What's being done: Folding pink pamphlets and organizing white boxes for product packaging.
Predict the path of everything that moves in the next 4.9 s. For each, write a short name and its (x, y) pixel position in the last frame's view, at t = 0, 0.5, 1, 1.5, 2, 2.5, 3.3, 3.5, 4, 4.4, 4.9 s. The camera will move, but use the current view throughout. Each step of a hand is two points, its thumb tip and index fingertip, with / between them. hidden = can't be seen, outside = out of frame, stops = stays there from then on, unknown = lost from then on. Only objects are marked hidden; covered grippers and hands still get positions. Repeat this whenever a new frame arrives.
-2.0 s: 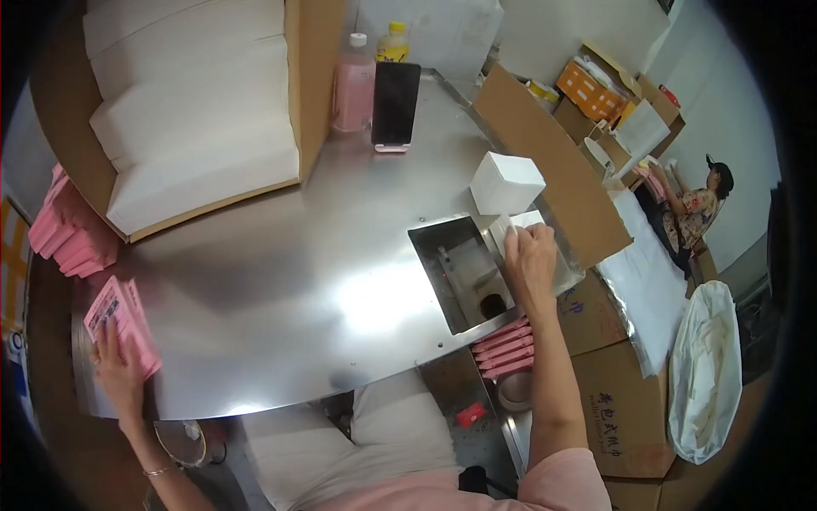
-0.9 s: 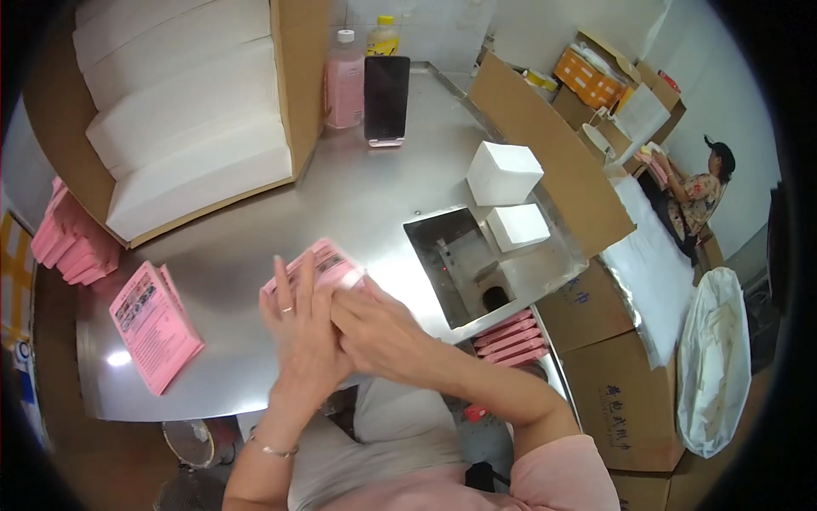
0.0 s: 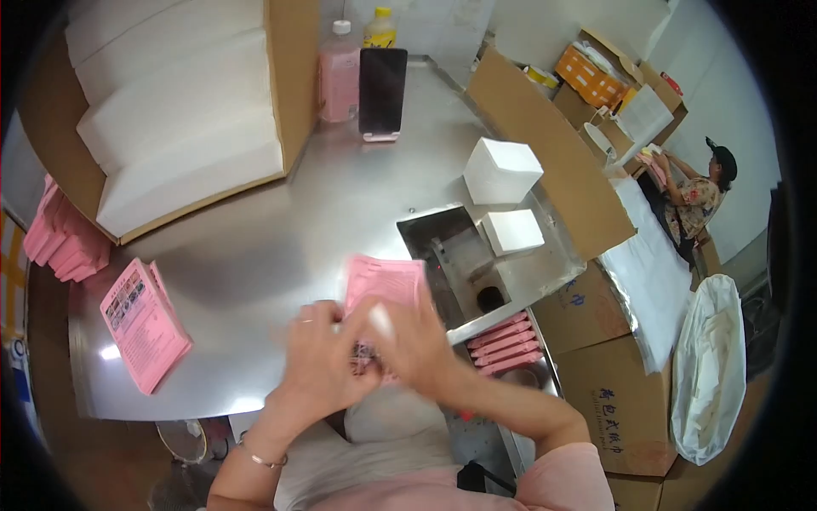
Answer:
pink pamphlet sleeve: (384, 307) (456, 269) (456, 269) hidden hidden hidden hidden hidden hidden hidden hidden
pink pamphlet sleeve: (144, 324) (141, 318) (372, 316) (386, 327) (359, 297) (373, 308) (387, 320) (392, 324) (393, 326) (374, 273) (467, 272)
left hand: (369, 353)/(366, 289) (132, 345)/(126, 325) (379, 344)/(373, 331) (379, 363)/(370, 321) (369, 346)/(355, 305) (382, 352)/(353, 309) (383, 338)/(361, 314) (372, 336)/(365, 314) (377, 343)/(371, 322) (381, 349)/(386, 290) (139, 334)/(129, 315)
right hand: (371, 348)/(360, 319) (485, 241)/(488, 228) (509, 232)/(512, 232) (418, 317)/(405, 289) (482, 249)/(496, 222) (506, 242)/(507, 232) (510, 239)/(510, 237) (511, 238)/(513, 231) (525, 238)/(526, 219) (369, 300)/(374, 278) (496, 248)/(506, 231)

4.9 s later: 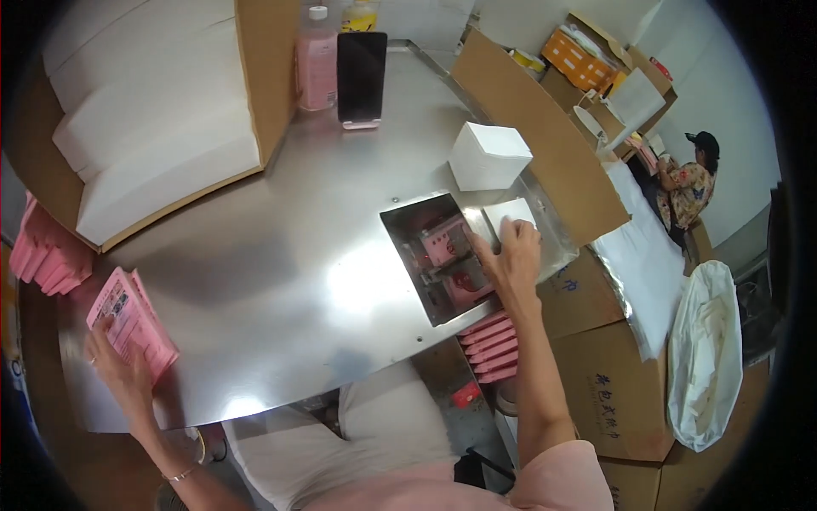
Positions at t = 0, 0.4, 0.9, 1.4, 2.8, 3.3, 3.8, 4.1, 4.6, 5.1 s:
pink pamphlet sleeve: (130, 326) (142, 331) (138, 323) (370, 301) (374, 251) (464, 263) (464, 263) hidden hidden hidden
pink pamphlet sleeve: hidden hidden hidden (142, 326) (142, 326) (149, 318) (312, 309) (367, 311) (341, 312) (374, 312)
short white tissue stack: (509, 216) (559, 136) (498, 138) hidden hidden hidden hidden hidden hidden hidden
white tissue stack: (489, 156) (489, 156) (489, 156) (489, 156) (489, 156) (479, 167) (495, 208) stops
left hand: (130, 342)/(119, 323) (137, 348)/(128, 333) (135, 332)/(132, 330) (361, 360)/(340, 305) (363, 345)/(362, 281) (141, 357)/(132, 330) (305, 349)/(303, 333) (362, 343)/(356, 322) (365, 345)/(339, 292) (365, 347)/(356, 313)
right hand: (487, 239)/(498, 221) (535, 161)/(538, 156) (482, 153)/(488, 155) (393, 328)/(370, 308) (375, 290)/(371, 273) (474, 177)/(489, 148) (504, 205)/(503, 199) (477, 234)/(472, 202) (398, 301)/(391, 273) (506, 217)/(504, 194)

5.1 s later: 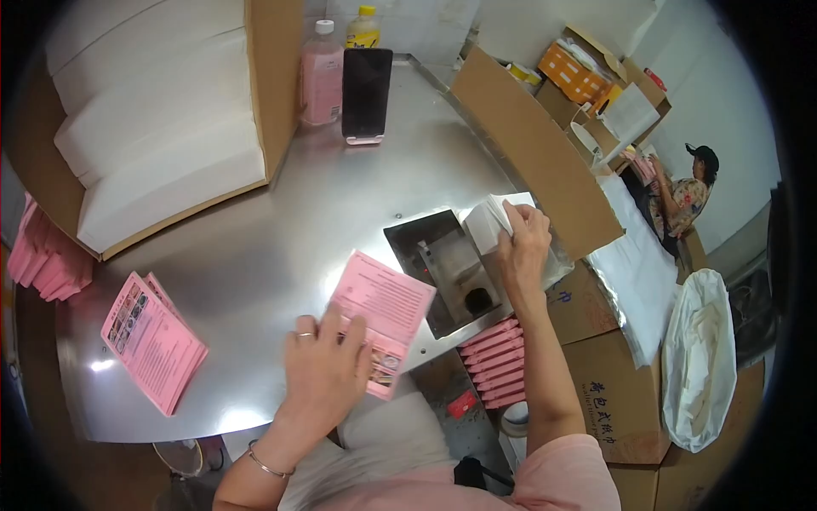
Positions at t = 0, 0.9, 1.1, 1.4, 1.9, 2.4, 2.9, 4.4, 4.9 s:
pink pamphlet sleeve: (374, 323) (457, 277) (457, 277) (457, 277) hidden hidden hidden hidden hidden
pink pamphlet sleeve: (152, 342) (149, 335) (177, 317) (365, 314) (380, 327) (349, 316) (381, 327) hidden hidden
pink pamphlet sleeve: hidden hidden hidden (157, 349) (157, 349) (157, 349) (157, 349) (386, 328) (344, 315)
left hand: (366, 357)/(357, 325) (144, 370)/(138, 353) (192, 352)/(192, 338) (373, 352)/(376, 338) (371, 367)/(370, 332) (369, 359)/(347, 320) (371, 362)/(372, 324) (382, 356)/(373, 341) (366, 352)/(346, 309)
right hand: (502, 229)/(500, 207) (487, 229)/(488, 221) (492, 221)/(495, 216) (493, 223)/(495, 214) (431, 308)/(418, 288) (461, 260)/(464, 243) (478, 256)/(473, 232) (495, 235)/(490, 213) (380, 325)/(373, 302)

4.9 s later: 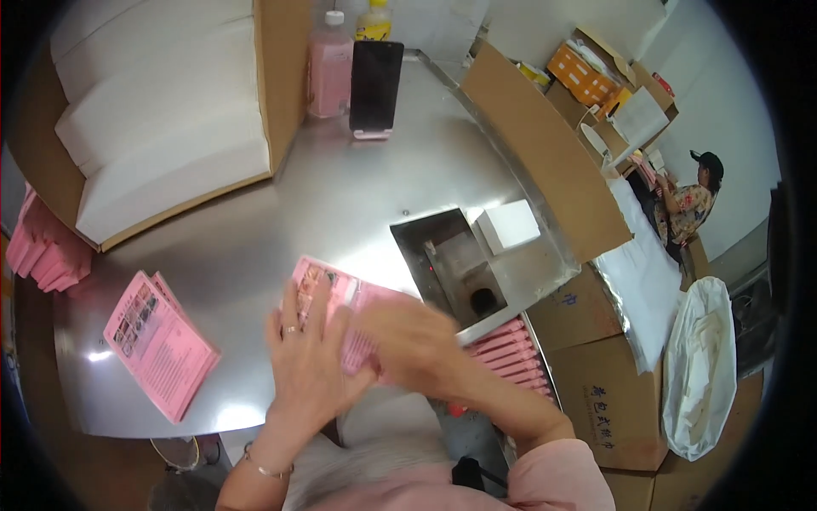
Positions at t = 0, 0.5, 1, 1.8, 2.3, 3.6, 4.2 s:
pink pamphlet sleeve: (347, 313) (371, 314) (389, 265) (472, 289) hidden hidden hidden
pink pamphlet sleeve: (160, 345) (160, 345) (160, 345) (352, 327) (374, 324) (313, 321) (303, 338)
white tissue stack: (508, 227) (508, 224) (512, 232) (510, 224) (509, 220) (508, 226) (520, 239)
left hand: (369, 352)/(349, 307) (376, 350)/(362, 316) (366, 361)/(369, 300) (339, 352)/(337, 345) (376, 354)/(370, 344) (327, 355)/(299, 329) (129, 199)/(104, 185)
right hand: (384, 324)/(378, 301) (508, 232)/(507, 218) (385, 293)/(387, 280) (503, 232)/(506, 225) (518, 227)/(516, 214) (504, 247)/(504, 231) (213, 145)/(250, 122)

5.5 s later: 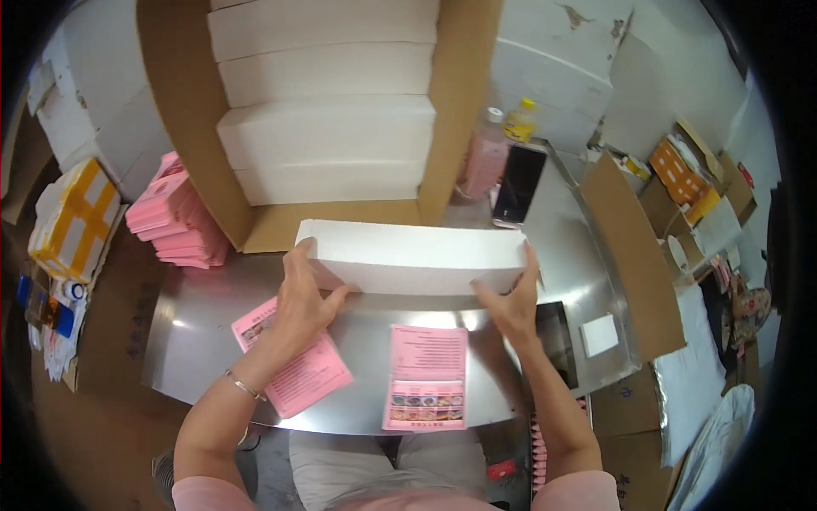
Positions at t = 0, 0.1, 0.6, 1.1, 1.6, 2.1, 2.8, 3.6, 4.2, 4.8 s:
white tissue stack: (599, 335) (599, 335) (599, 335) (599, 335) (599, 335) (599, 335) (599, 335) (633, 290) (603, 356) (624, 305)
long white tissue block: (411, 257) (425, 257) (418, 254) (444, 268) (422, 268) (420, 267) hidden hidden hidden hidden
white tissue stack: hidden hidden hidden hidden (602, 259) (600, 318) stops
white tissue stack: hidden hidden hidden hidden hidden (519, 254) (599, 282) stops
white tissue stack: hidden hidden hidden hidden hidden hidden (491, 248) (592, 251) stops
white tissue stack: hidden hidden hidden hidden hidden hidden (411, 271) (532, 246) (581, 225) (583, 220)
left hand: (335, 286)/(297, 236) (343, 284)/(304, 234) (331, 235)/(303, 207) (381, 305)/(357, 271) (344, 279)/(310, 242) (379, 268)/(350, 231) (421, 283)/(372, 230) (520, 234)/(510, 241) (576, 216)/(552, 205) (468, 393)/(475, 362)
right hand: (475, 284)/(520, 244) (512, 265)/(540, 239) (511, 240)/(529, 222) (508, 303)/(524, 271) (576, 296)/(578, 266) (515, 287)/(534, 259) (488, 287)/(504, 252) (627, 304)/(627, 295) (608, 364)/(607, 362) (618, 329)/(624, 303)

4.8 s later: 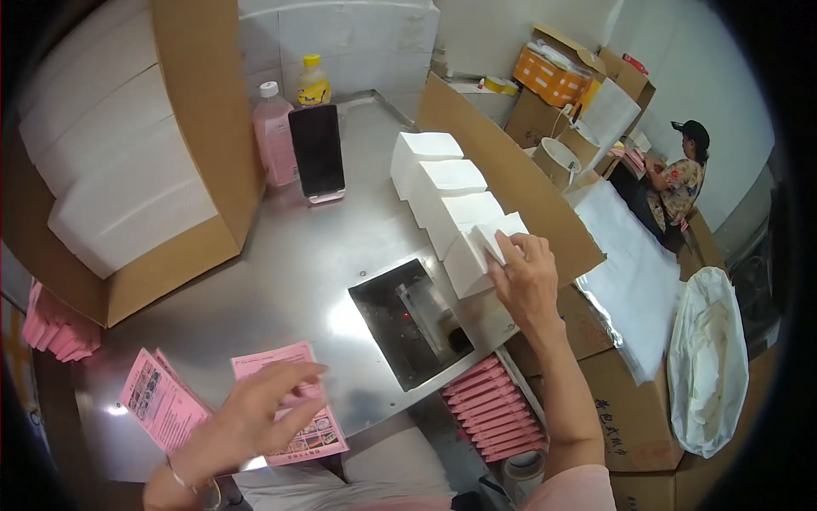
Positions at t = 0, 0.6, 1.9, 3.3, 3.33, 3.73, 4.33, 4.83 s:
pink pamphlet sleeve: (291, 402) (304, 387) (414, 323) hidden hidden hidden hidden hidden
pink pamphlet sleeve: (166, 406) (166, 406) (157, 412) (333, 375) (331, 374) (360, 378) (403, 312) (436, 321)
pink pamphlet sleeve: hidden hidden hidden (182, 393) (182, 393) (182, 393) (182, 393) (203, 369)
left hand: (321, 408)/(317, 371) (316, 393)/(300, 383) (157, 427)/(144, 413) (346, 399)/(320, 367) (348, 399)/(321, 368) (351, 410)/(342, 375) (298, 426)/(294, 400) (218, 402)/(211, 378)
right hand: (506, 265)/(500, 234) (499, 253)/(508, 225) (458, 283)/(463, 267) (477, 260)/(483, 245) (480, 257)/(485, 244) (465, 283)/(460, 257) (415, 323)/(414, 321) (485, 258)/(486, 242)

